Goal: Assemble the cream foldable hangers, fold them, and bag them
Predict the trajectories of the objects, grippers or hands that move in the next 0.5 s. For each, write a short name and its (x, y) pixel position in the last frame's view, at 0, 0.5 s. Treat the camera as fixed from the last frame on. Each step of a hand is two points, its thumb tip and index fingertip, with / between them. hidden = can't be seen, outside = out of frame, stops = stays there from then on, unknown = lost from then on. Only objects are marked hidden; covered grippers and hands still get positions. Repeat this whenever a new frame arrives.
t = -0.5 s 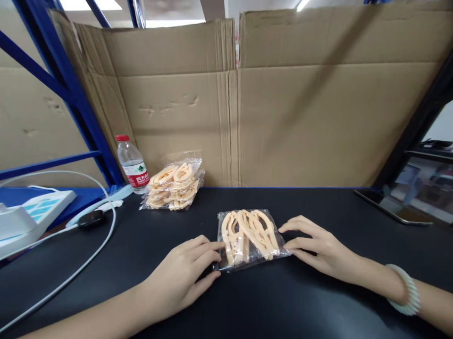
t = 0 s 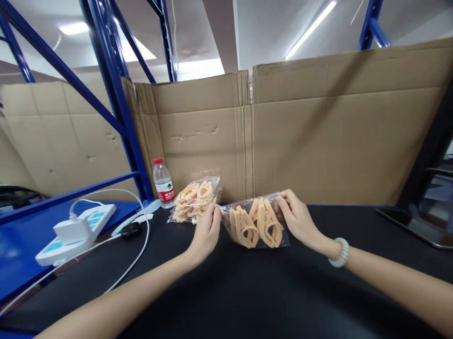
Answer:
clear bag of cream folded hangers: (256, 223) (229, 221)
left hand: (220, 209)/(222, 220) (195, 197)/(199, 206)
right hand: (279, 198)/(280, 207) (244, 187)/(245, 195)

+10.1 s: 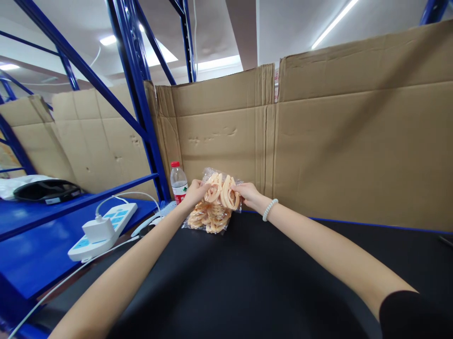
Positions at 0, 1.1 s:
clear bag of cream folded hangers: (222, 191) (277, 254)
left hand: (209, 183)/(207, 182) (266, 236)/(257, 234)

